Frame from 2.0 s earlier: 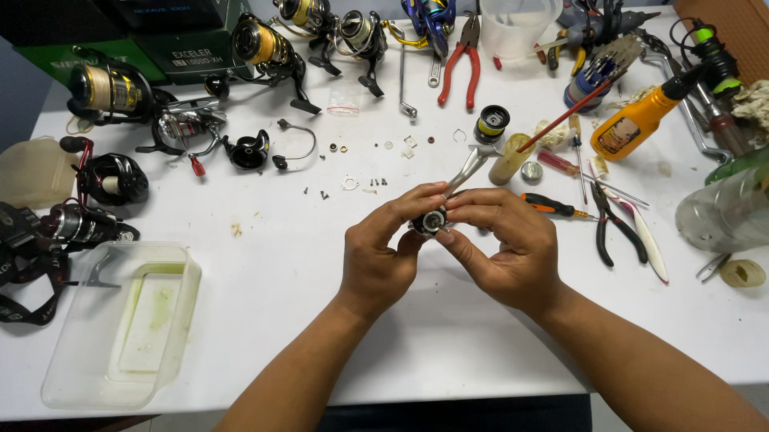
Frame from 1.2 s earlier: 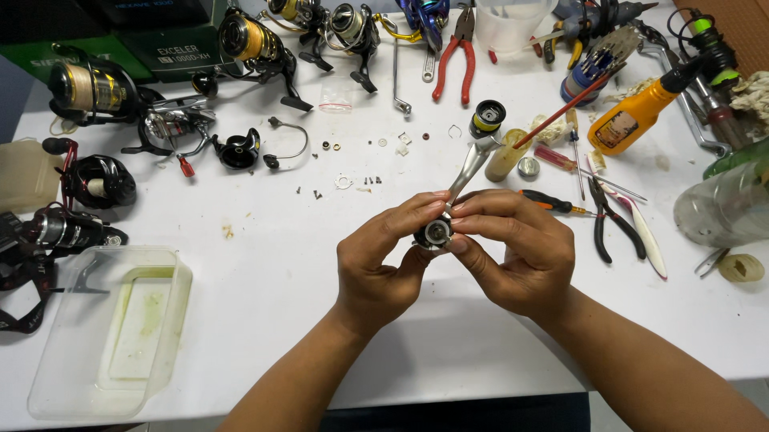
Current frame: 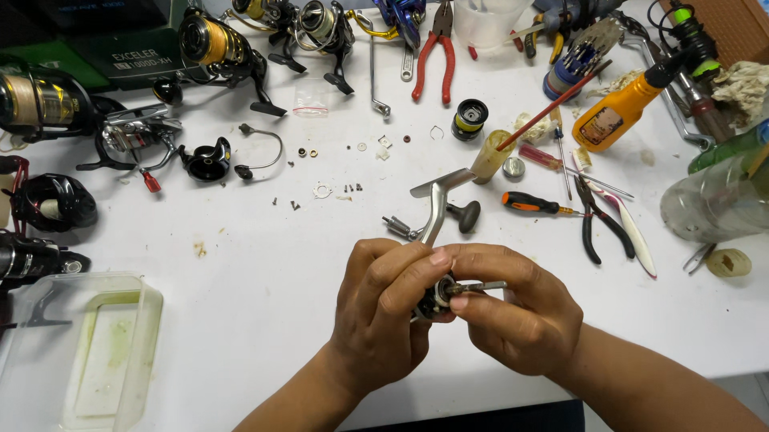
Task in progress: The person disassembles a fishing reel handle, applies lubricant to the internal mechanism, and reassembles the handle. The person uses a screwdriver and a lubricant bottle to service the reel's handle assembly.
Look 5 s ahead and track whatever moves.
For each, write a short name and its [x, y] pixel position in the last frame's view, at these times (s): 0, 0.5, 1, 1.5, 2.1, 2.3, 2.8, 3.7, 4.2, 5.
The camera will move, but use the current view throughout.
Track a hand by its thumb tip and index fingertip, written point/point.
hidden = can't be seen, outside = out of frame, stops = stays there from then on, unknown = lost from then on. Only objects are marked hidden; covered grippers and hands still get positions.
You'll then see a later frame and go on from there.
silver fishing reel body: [434, 288] [433, 288] [425, 273] [430, 274] [432, 280] [435, 273] [439, 287] [441, 267] [431, 254] [431, 255]
left hand: [438, 291]/[439, 260] [420, 293]/[418, 289] [421, 276]/[406, 260] [423, 280]/[411, 265] [423, 288]/[416, 275] [423, 279]/[421, 264] [447, 306]/[442, 266] [446, 286]/[444, 250] [429, 262]/[433, 242] [427, 255]/[435, 241]
right hand: [469, 301]/[462, 303] [471, 316]/[455, 309] [452, 289]/[457, 287] [464, 287]/[446, 291] [463, 298]/[452, 296] [469, 291]/[486, 269] [477, 279]/[511, 231] [473, 280]/[462, 240] [461, 256]/[460, 246] [450, 250]/[461, 248]

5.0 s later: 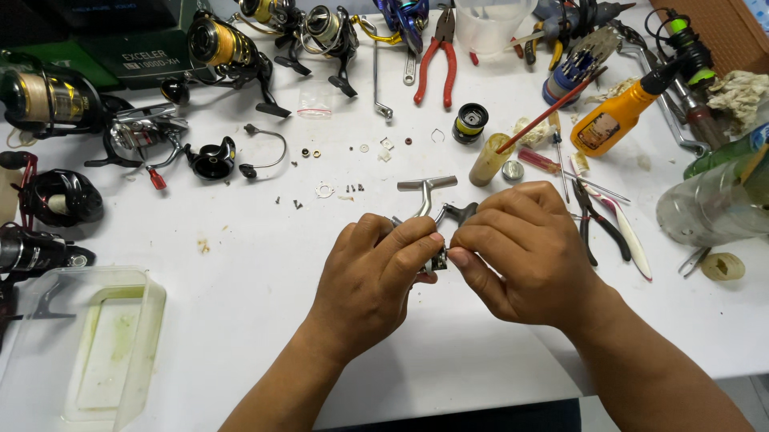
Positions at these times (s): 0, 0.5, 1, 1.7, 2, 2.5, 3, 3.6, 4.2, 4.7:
silver fishing reel body: [431, 252] [432, 253] [437, 252] [441, 254] [441, 257] [434, 259] [436, 268] [436, 268] [436, 264] [443, 266]
left hand: [428, 253]/[436, 239] [428, 250]/[438, 239] [433, 256]/[438, 260] [434, 260]/[438, 258] [431, 266]/[438, 258] [433, 275]/[437, 249] [441, 284]/[441, 256] [441, 281]/[441, 260] [438, 276]/[439, 258] [442, 280]/[445, 261]
right hand: [450, 247]/[461, 245] [455, 244]/[463, 247] [457, 248]/[462, 250] [466, 260]/[468, 245] [461, 251]/[465, 251] [465, 248]/[467, 251] [461, 253]/[472, 260] [463, 254]/[469, 257] [460, 257]/[469, 257] [467, 262]/[471, 259]

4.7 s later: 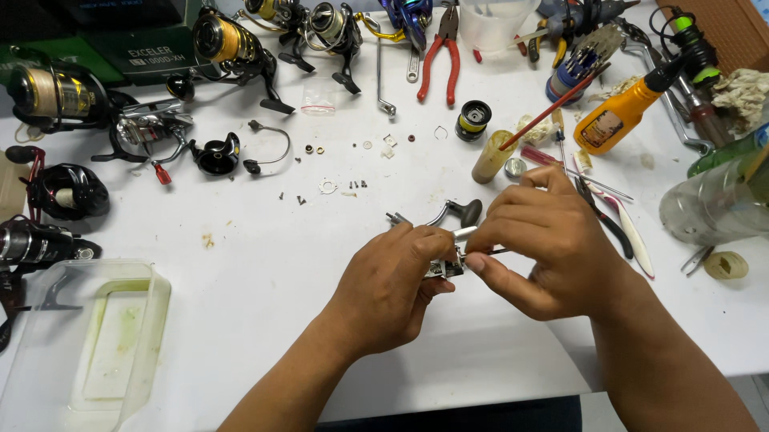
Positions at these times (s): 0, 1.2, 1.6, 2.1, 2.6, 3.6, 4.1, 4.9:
silver fishing reel body: [446, 260] [437, 256] [439, 258] [434, 236] [417, 224] [425, 230] [429, 235] [436, 249]
left hand: [444, 275]/[448, 256] [441, 272]/[441, 246] [443, 274]/[443, 247] [426, 248]/[422, 225] [391, 211]/[391, 200] [405, 224]/[395, 205] [414, 238]/[400, 214] [416, 257]/[404, 230]
right hand: [469, 256]/[474, 254] [460, 241]/[479, 257] [460, 240]/[477, 255] [484, 216]/[456, 190] [471, 189]/[460, 158] [477, 188]/[465, 163] [486, 199]/[476, 169] [502, 198]/[481, 165]

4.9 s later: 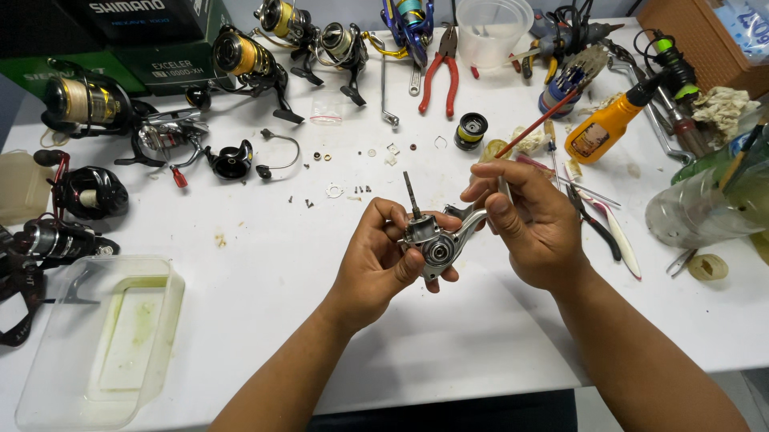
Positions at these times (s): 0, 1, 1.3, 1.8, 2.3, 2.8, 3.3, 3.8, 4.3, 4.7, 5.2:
silver fishing reel body: [437, 246] [439, 248] [432, 235] [446, 267] [393, 203] [412, 215] [387, 211] [366, 199] stops
orange lubricant bottle: [603, 127] [603, 127] [603, 127] [603, 127] [603, 127] [649, 103] [474, 190] [445, 204] [444, 207] [451, 214] [454, 215]
left hand: [419, 251]/[408, 229] [420, 255]/[409, 232] [431, 243]/[415, 236] [466, 283]/[474, 306] [389, 212]/[373, 184] [396, 234]/[394, 190] [395, 237]/[359, 200] [383, 221]/[342, 190] [389, 221]/[345, 193] stops
right hand: [497, 200]/[478, 170] [496, 201]/[479, 171] [650, 140]/[657, 104] [605, 145]/[592, 122] [609, 127]/[701, 84] [634, 100]/[694, 56] [480, 216]/[484, 175] [464, 233]/[464, 191] [463, 238]/[459, 194] [470, 244]/[462, 195] [472, 245]/[464, 196]

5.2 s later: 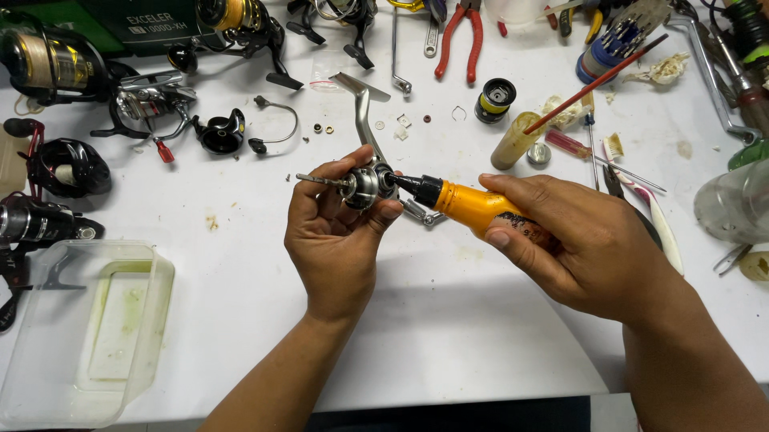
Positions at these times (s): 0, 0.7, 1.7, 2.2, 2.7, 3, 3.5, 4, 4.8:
silver fishing reel body: [373, 181] [377, 182] [381, 183] [382, 182] [393, 187] [404, 195] stops
orange lubricant bottle: [483, 209] [485, 212] [489, 213] [492, 214] [599, 165] [569, 185] [537, 202] [539, 203] [595, 168]
left hand: [398, 205]/[350, 170] [401, 204]/[356, 168] [403, 204]/[362, 169] [403, 203]/[362, 168] [392, 208]/[365, 170] [399, 222]/[377, 175] [392, 212]/[380, 164] [397, 212]/[380, 165] [383, 210]/[389, 162]
right hand: [496, 237]/[489, 179] [499, 239]/[487, 182] [501, 238]/[488, 182] [502, 238]/[490, 182] [614, 191]/[622, 122] [563, 225]/[586, 152] [540, 228]/[552, 170] [540, 224]/[552, 171] [616, 183]/[614, 129]

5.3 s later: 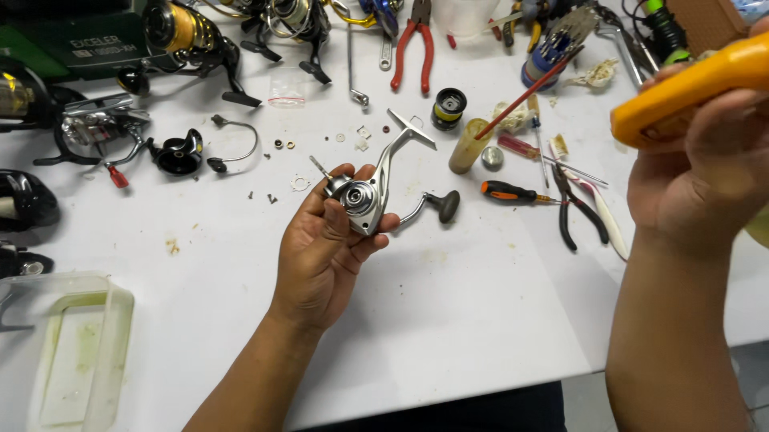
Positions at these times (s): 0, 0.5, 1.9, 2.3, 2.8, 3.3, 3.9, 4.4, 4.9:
silver fishing reel body: [359, 197] [352, 191] [297, 169] [245, 161] [264, 158] [276, 156] [340, 188] [358, 192] [360, 186]
orange lubricant bottle: [691, 94] [597, 93] [590, 101] stops
small crumpled stained rag: [515, 118] [515, 118] [531, 146] [523, 138] [518, 122] stops
left hand: [335, 203]/[351, 172] [337, 204]/[336, 169] [273, 185]/[275, 146] [219, 174]/[210, 136] [239, 168]/[230, 130] [253, 165]/[245, 130] [322, 202]/[325, 157] [354, 211]/[336, 170] [351, 199]/[337, 167]
right hand: [750, 89]/[759, 29] [583, 100]/[618, 81] [527, 101]/[539, 100] [522, 111]/[519, 98] [376, 186]/[362, 182] [341, 182]/[336, 174] [380, 202]/[378, 202] [381, 211]/[381, 210] [381, 208]/[381, 203]

